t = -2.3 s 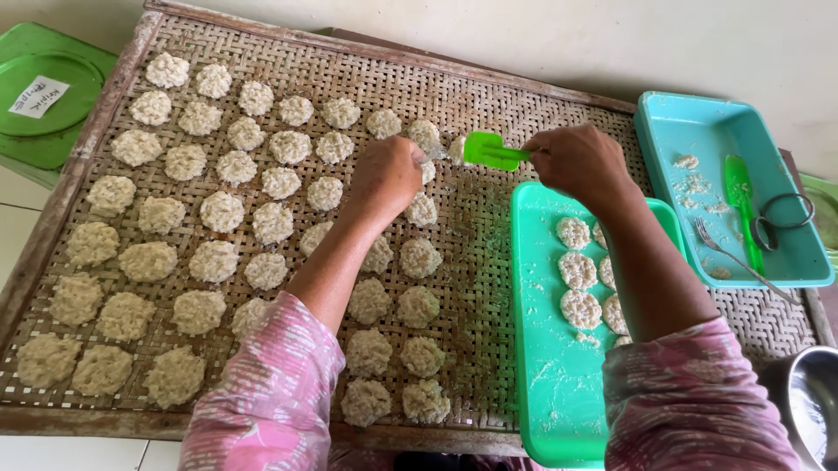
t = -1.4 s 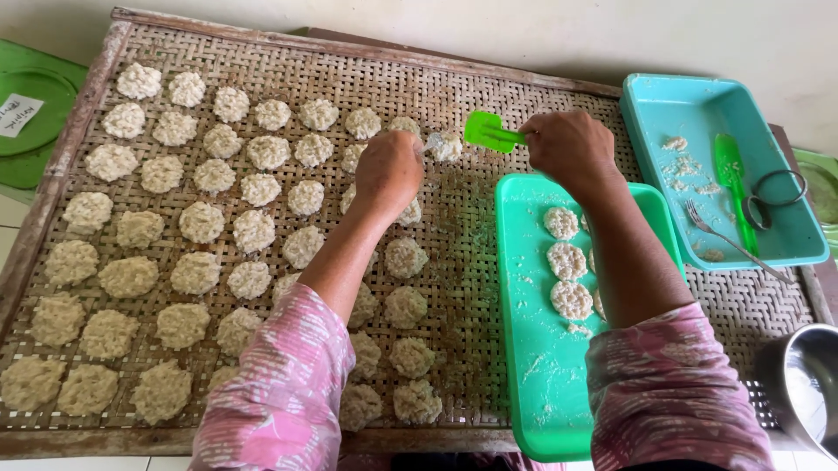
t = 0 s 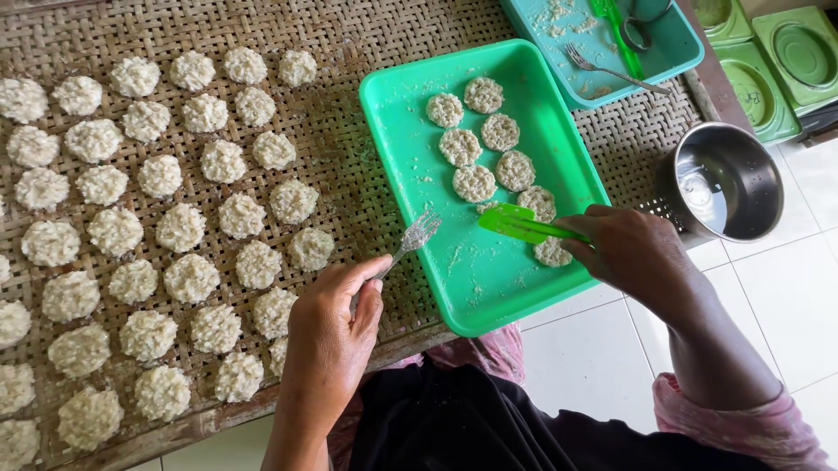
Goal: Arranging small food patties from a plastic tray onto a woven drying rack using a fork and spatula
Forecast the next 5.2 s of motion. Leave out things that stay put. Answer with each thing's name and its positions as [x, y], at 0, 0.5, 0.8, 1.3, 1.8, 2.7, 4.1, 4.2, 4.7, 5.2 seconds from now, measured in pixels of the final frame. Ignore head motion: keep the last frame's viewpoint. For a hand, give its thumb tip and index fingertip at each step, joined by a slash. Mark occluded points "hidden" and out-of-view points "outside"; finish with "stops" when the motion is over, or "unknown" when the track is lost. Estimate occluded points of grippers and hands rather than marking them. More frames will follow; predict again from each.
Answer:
green plastic spatula: [534, 229] [538, 188] [522, 183] [526, 166] [525, 186] [496, 177] [544, 191] [539, 195] [523, 185] [534, 188]
right hand: [573, 247]/[563, 225] [582, 216]/[567, 186] [562, 205]/[541, 177] [557, 186]/[546, 160] [579, 202]/[547, 180] [546, 174]/[515, 166] [587, 222]/[571, 198] [577, 224]/[560, 197] [562, 208]/[547, 187] [575, 206]/[562, 187]

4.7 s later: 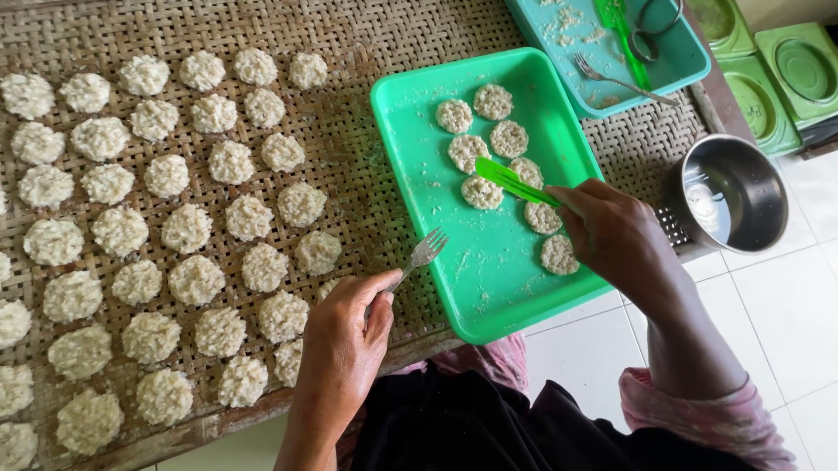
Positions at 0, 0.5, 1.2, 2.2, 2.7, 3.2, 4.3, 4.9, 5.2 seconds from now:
green plastic spatula: [526, 190] [536, 192] [534, 191] [504, 193] [505, 195] [539, 224] [527, 224] [513, 216] [549, 189]
metal fork: [410, 266] [408, 266] [418, 267] [447, 256] [438, 278] [435, 277] [432, 273] stops
left hand: [389, 305]/[395, 279] [385, 305]/[391, 279] [395, 306]/[402, 282] [430, 301]/[426, 266] [425, 316]/[405, 284] [425, 314]/[400, 280] stops
right hand: [564, 213]/[550, 192] [577, 211]/[564, 192] [575, 213]/[560, 195] [544, 208]/[529, 192] [545, 221]/[528, 197] [571, 260]/[564, 239] [559, 257]/[552, 237] [545, 246]/[533, 224] [580, 224]/[576, 201]

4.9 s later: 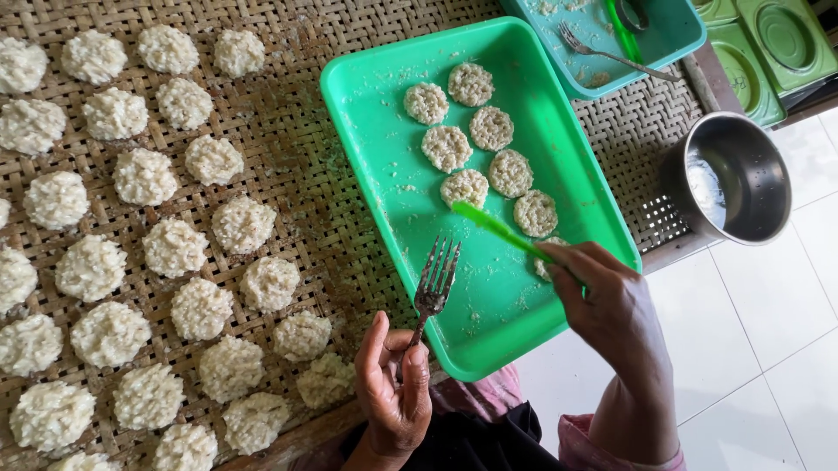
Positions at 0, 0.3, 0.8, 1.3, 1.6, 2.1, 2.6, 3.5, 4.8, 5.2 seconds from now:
green plastic spatula: [513, 238] [555, 205] [527, 208] [542, 209] [566, 243] [544, 226] [507, 211] [296, 77] [253, 42] [224, 2]
metal fork: [427, 309] [426, 308] [430, 309] [428, 303] [423, 297] [419, 296] [418, 302] outside [185, 108] [178, 103]
small white rice patty: [463, 190] [463, 190] [463, 190] [463, 190] [463, 190] [463, 190] [449, 195] [236, 89] [210, 92] [194, 95]
left hand: [417, 355]/[385, 319] [416, 357]/[383, 319] [416, 357]/[386, 319] [416, 354]/[386, 314] [412, 351]/[389, 309] [411, 351]/[388, 310] [407, 357]/[383, 314] [43, 403]/outside [159, 150]/[182, 113] [147, 135]/[172, 100]
right hand: [553, 272]/[538, 247] [594, 247]/[587, 219] [561, 239]/[551, 217] [588, 255]/[573, 224] [606, 276]/[594, 258] [601, 261]/[570, 233] [557, 230]/[523, 215] [348, 69]/[333, 62] outside/[276, 4] outside

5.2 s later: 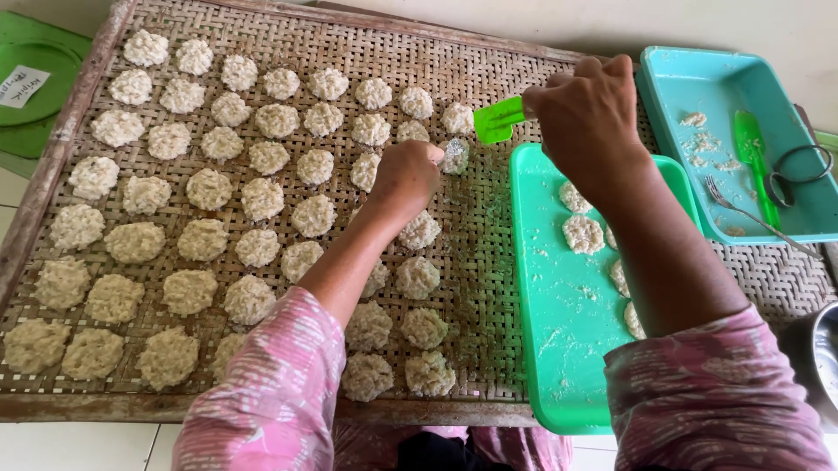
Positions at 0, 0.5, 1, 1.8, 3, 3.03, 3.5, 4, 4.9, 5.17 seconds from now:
green plastic spatula: [511, 114] [499, 129] [509, 120] [490, 127] [486, 153] [487, 158] [548, 141] [682, 314] [674, 395] [643, 401]
metal fork: [445, 157] [427, 171] [428, 172] [415, 158] [418, 163] [419, 163] [440, 178] [529, 210] [549, 333] [545, 337]
left hand: [422, 169]/[439, 155] [403, 192]/[417, 179] [403, 197]/[417, 180] [400, 182]/[410, 166] [399, 186]/[409, 171] [400, 186]/[409, 172] [417, 198]/[433, 187] [497, 226]/[513, 213] [538, 379]/[524, 335] [536, 380]/[514, 337]
right hand: [555, 96]/[538, 102] [549, 123]/[535, 126] [560, 111]/[543, 115] [531, 118]/[523, 125] [528, 138]/[517, 148] [530, 139]/[516, 149] [594, 151]/[586, 154] [742, 359]/[718, 324] [733, 439]/[703, 406] [704, 470]/[668, 410]

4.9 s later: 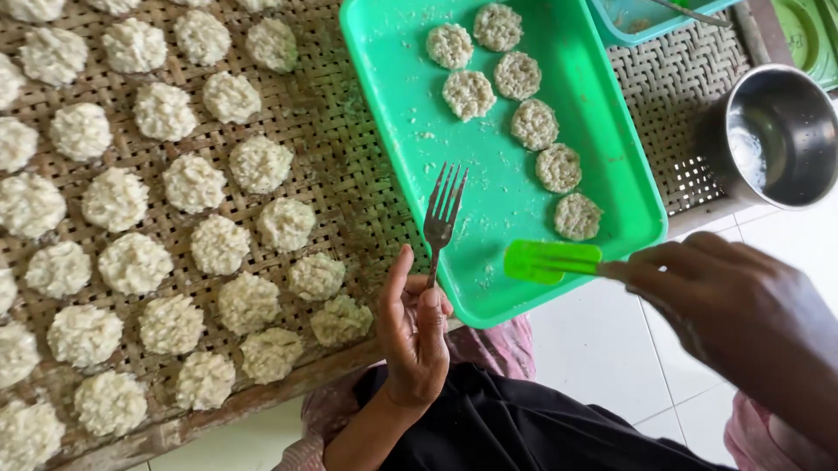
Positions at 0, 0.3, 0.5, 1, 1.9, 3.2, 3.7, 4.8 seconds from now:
green plastic spatula: [583, 264] [552, 279] [522, 262] [476, 160] [538, 173] [528, 116] [532, 103] [492, 80]
metal fork: [436, 242] [437, 244] [412, 239] [416, 246] [422, 236] [435, 232] stops
left hand: [433, 300]/[409, 253] [435, 298]/[401, 256] [423, 296]/[390, 254] [425, 302]/[395, 260] [427, 298]/[402, 254] [431, 294]/[417, 250] stops
right hand: [643, 294]/[612, 269] [616, 332]/[576, 283] [564, 312]/[539, 265] [515, 192]/[502, 169] [591, 219]/[560, 178] [565, 149]/[545, 126] [588, 126]/[564, 101] [538, 82]/[514, 72]

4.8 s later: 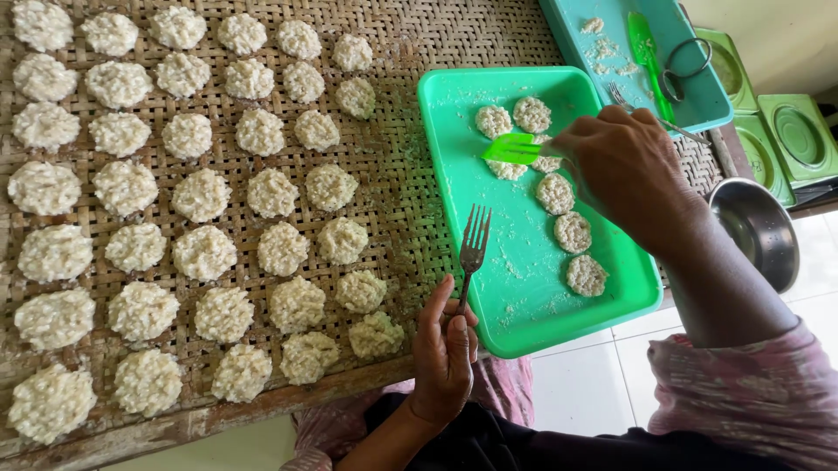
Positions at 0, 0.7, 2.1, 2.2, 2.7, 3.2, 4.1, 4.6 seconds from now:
green plastic spatula: [530, 150] [590, 166] [558, 174] [560, 174] [566, 167] [565, 189] [559, 182] [548, 167]
small white rice patty: [505, 164] [505, 164] [505, 164] [505, 164] [505, 164] [505, 164] [508, 154] [503, 143]
right hand: [568, 157]/[548, 146] [630, 182]/[617, 165] [604, 199]/[590, 181] [609, 200]/[595, 181] [606, 184]/[592, 166] [606, 199]/[596, 187] [609, 203]/[585, 183] [584, 184]/[569, 171]

